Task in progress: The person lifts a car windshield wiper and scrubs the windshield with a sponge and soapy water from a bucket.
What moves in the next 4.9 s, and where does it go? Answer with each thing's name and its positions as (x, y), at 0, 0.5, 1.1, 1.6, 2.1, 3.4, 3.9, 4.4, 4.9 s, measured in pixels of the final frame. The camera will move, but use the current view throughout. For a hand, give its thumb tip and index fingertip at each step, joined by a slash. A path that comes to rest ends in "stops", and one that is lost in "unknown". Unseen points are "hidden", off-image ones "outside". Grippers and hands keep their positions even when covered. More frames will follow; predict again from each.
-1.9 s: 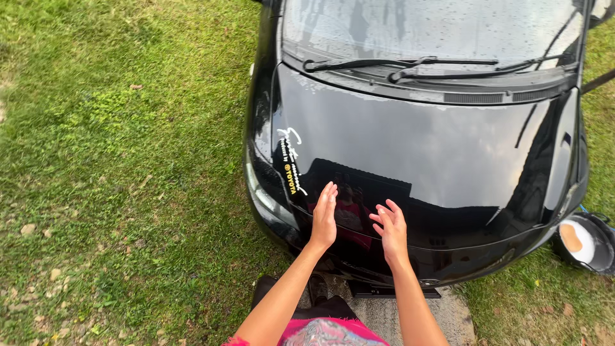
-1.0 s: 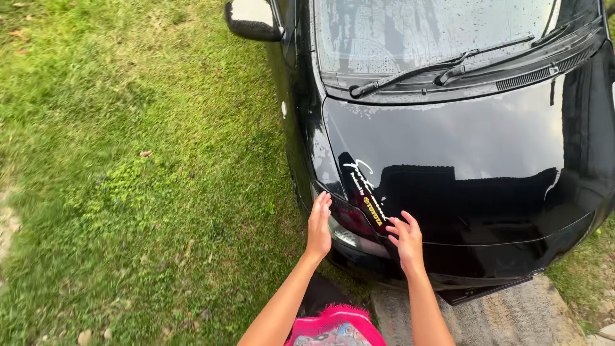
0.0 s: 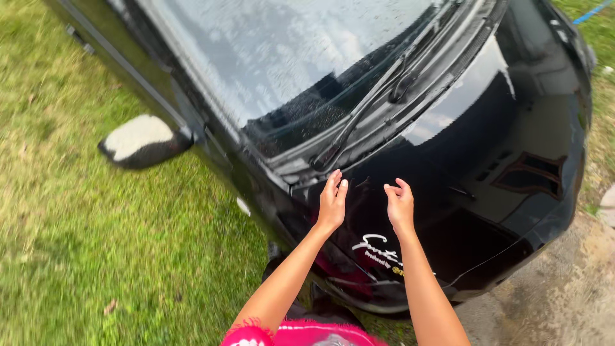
black windshield wiper: (387, 82) (387, 82) (388, 77) (420, 61) (467, 67) (447, 93) stops
black windshield wiper: (430, 40) (430, 40) (430, 40) (430, 40) (430, 40) (430, 40) (430, 40) (437, 42) (458, 33)
left hand: (345, 181)/(338, 169) (345, 136)/(337, 117) (348, 135)/(342, 121) (350, 138)/(345, 124) (347, 143)/(345, 128) (389, 104)/(389, 84) (394, 103)/(395, 78) stops
right hand: (386, 185)/(397, 178) (367, 110)/(379, 114) (366, 104)/(371, 112) (376, 99)/(382, 110) (375, 111)/(380, 118) (422, 88)/(431, 89) (418, 61)/(428, 68) (419, 56)/(421, 68) (429, 53)/(430, 65)

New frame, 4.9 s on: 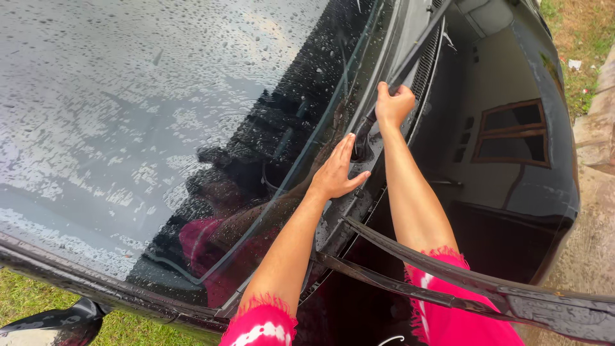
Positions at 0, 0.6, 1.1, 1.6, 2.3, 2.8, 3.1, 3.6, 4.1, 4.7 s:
black windshield wiper: (415, 53) (456, 71) (451, 71) (451, 71) (451, 71) hidden hidden hidden hidden hidden
left hand: (368, 173)/(350, 134) (369, 174)/(350, 134) (327, 176)/(322, 161) outside/(345, 322) outside outside outside outside outside outside
right hand: (384, 83)/(389, 97) (389, 95)/(401, 99) (410, 169)/(422, 155) outside/(464, 340) outside outside outside outside outside outside

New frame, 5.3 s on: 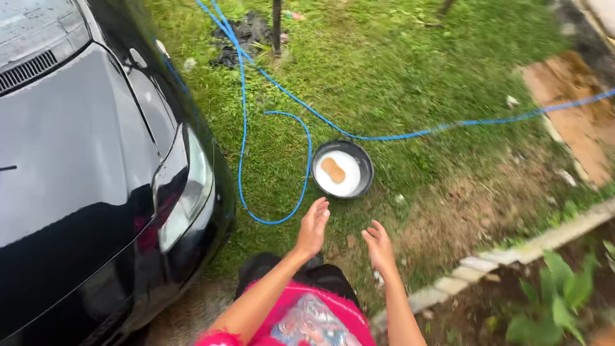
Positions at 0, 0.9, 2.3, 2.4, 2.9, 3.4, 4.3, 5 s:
orange sponge: (332, 170) (332, 170) (365, 152) (370, 136) (296, 55) (80, 9) outside outside
left hand: (327, 214)/(325, 201) (337, 158)/(332, 159) (354, 137)/(351, 139) (354, 123)/(353, 126) (267, 49)/(273, 47) (107, 59)/(89, 63) (32, 22)/(18, 46) (22, 26)/(6, 50)
right hand: (366, 232)/(375, 221) (350, 173)/(357, 166) (367, 151)/(360, 151) (375, 136)/(365, 136) (303, 45)/(291, 54) (104, 30)/(80, 8) outside outside

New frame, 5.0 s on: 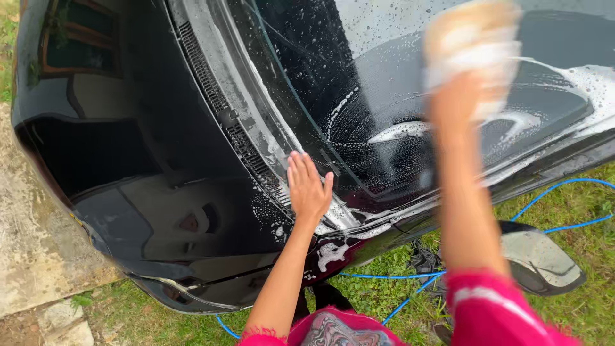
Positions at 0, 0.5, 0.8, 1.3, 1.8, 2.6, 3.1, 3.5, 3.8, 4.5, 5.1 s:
orange sponge: (473, 53) outside (497, 125) outside outside (534, 71) (424, 42) (359, 53) (316, 60) (273, 132) (219, 111)
left hand: (327, 170)/(298, 153) (346, 175)/(313, 155) (437, 186)/(407, 148) outside/(595, 76) outside/(610, 64) (521, 125)/(499, 90) (386, 113)/(362, 92) (343, 147)/(310, 135) (329, 152)/(308, 138) (289, 185)/(256, 171) (261, 190)/(230, 181)
right hand: (440, 67)/(453, 43) (578, 89)/(611, 65) (486, 153)/(504, 121) outside outside (512, 103)/(522, 71) (421, 68)/(431, 34) (521, 10)/outside (319, 82)/(314, 44) (268, 153)/(267, 125) (235, 132)/(216, 124)

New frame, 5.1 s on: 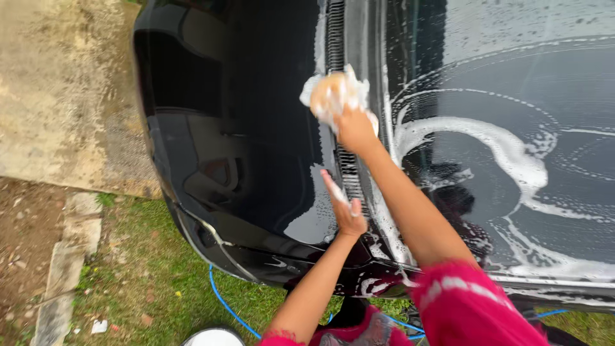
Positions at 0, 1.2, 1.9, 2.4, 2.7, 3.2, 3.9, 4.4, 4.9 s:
orange sponge: (338, 101) (595, 199) (559, 242) outside outside outside (520, 128) (528, 51) (554, 25)
left hand: (358, 196)/(325, 172) (429, 239)/(410, 206) (510, 273)/(497, 229) (599, 246)/(585, 207) (573, 231)/(570, 201) outside (591, 203)/(587, 172) (432, 173)/(422, 150) (388, 150)/(365, 131)
right hand: (341, 126)/(329, 111) (552, 209)/(573, 199) (534, 259)/(545, 235) outside outside outside (535, 141)/(529, 117) (520, 80)/(539, 60) (514, 47)/(540, 13)

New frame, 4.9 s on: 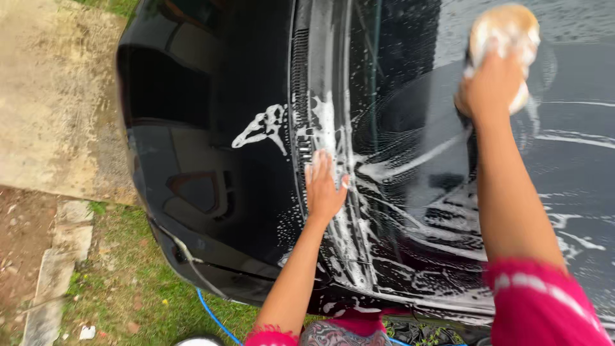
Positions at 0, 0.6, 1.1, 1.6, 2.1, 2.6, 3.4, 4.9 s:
orange sponge: (500, 56) (439, 66) (315, 128) (311, 92) (596, 151) (371, 245) outside hidden
left hand: (346, 173)/(324, 154) (330, 172)/(317, 150) (326, 171)/(302, 151) (324, 167)/(298, 152) (336, 178)/(310, 159) (337, 222)/(317, 199) (405, 282)/(380, 248) (507, 261)/(490, 221)
right hand: (465, 75)/(486, 44) (413, 88)/(422, 60) (316, 142)/(318, 114) (316, 111)/(314, 84) (542, 153)/(582, 137) (375, 254)/(375, 240) (603, 285)/outside unknown

